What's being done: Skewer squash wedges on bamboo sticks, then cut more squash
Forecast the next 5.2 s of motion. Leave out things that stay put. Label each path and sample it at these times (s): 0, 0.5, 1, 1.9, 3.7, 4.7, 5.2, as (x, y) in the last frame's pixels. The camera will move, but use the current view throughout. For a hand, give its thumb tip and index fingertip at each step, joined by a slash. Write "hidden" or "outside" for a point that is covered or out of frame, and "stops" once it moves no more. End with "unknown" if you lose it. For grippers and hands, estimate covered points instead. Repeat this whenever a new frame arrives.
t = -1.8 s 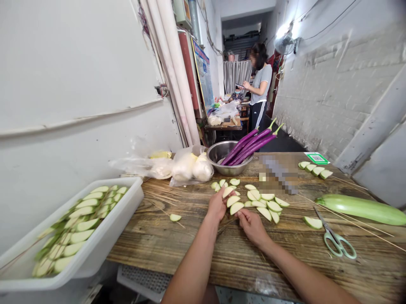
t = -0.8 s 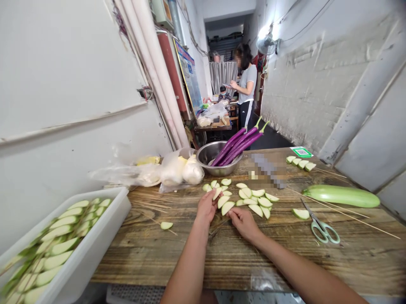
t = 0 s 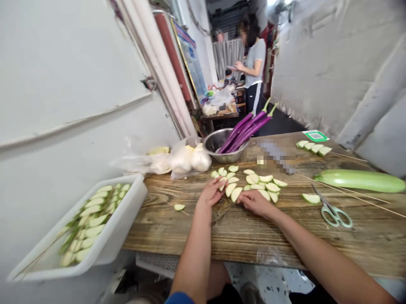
bamboo skewer with squash wedges: (235, 193) (237, 193) (255, 174) hidden hidden (230, 197) (230, 196)
small squash wedge: (223, 184) (225, 186) (199, 177) (201, 180) stops
pale squash wedge: (233, 180) (233, 180) (233, 180) (233, 180) (237, 177) (212, 175) (214, 175)
left hand: (224, 181)/(223, 178) (227, 185)/(226, 177) (200, 180)/(198, 174) (235, 185)/(234, 175) (239, 178)/(238, 175) (209, 173)/(212, 174) (209, 173)/(214, 172)
right hand: (238, 198)/(237, 205) (242, 196)/(242, 203) (255, 178)/(254, 182) unknown

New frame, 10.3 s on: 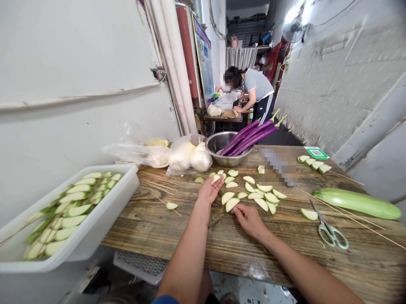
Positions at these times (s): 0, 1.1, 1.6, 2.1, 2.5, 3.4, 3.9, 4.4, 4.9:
pale squash wedge: (216, 178) (216, 179) (216, 179) (217, 179) (219, 180) (221, 181) stops
left hand: (214, 176)/(216, 175) (215, 176)/(217, 174) (216, 176)/(218, 174) (217, 177)/(218, 174) (218, 177)/(220, 174) (221, 178)/(223, 176) stops

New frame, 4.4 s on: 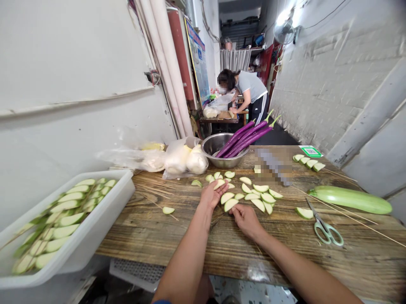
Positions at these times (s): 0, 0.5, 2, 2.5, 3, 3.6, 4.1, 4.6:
bamboo skewer with squash wedges: (229, 202) (229, 202) (229, 201) (231, 198) (233, 192) (257, 185) (275, 178) (253, 181)
pale squash wedge: (219, 183) (220, 184) (222, 184) (228, 187) (227, 182) (254, 174) (277, 167) (251, 167)
pale squash wedge: (246, 180) (246, 180) (246, 180) (246, 180) (246, 180) (246, 180) (238, 179) (229, 178)
left hand: (219, 181)/(220, 179) (220, 181)/(221, 179) (221, 181)/(222, 181) (227, 183)/(229, 184) (216, 177)/(227, 178) (237, 186)/(242, 181) unknown
right hand: (233, 209)/(230, 216) (234, 210)/(230, 216) (234, 209)/(230, 216) (234, 207)/(230, 213) (236, 202)/(231, 208) unknown

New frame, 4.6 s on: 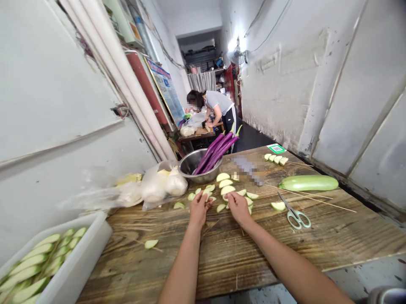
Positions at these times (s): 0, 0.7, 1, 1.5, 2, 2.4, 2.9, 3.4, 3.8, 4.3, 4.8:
bamboo skewer with squash wedges: (227, 188) (208, 214) stops
pale squash wedge: (223, 177) (199, 207) (199, 209) (199, 209) (199, 209) (198, 210) (199, 209) stops
pale squash wedge: (207, 192) (189, 198) (191, 199) (192, 199) (192, 199) (192, 199) (193, 199) (193, 199) (193, 199) (195, 199) (198, 200)
left hand: (207, 192)/(206, 191) (187, 196)/(188, 196) (189, 196)/(190, 196) (190, 196)/(192, 196) (191, 197)/(192, 196) (191, 197)/(192, 196) (191, 197)/(192, 196) (191, 196)/(192, 196) (192, 196)/(193, 196) (193, 196)/(194, 196) (196, 197)/(197, 196)
right hand: (229, 195)/(225, 199) (213, 221)/(213, 228) stops

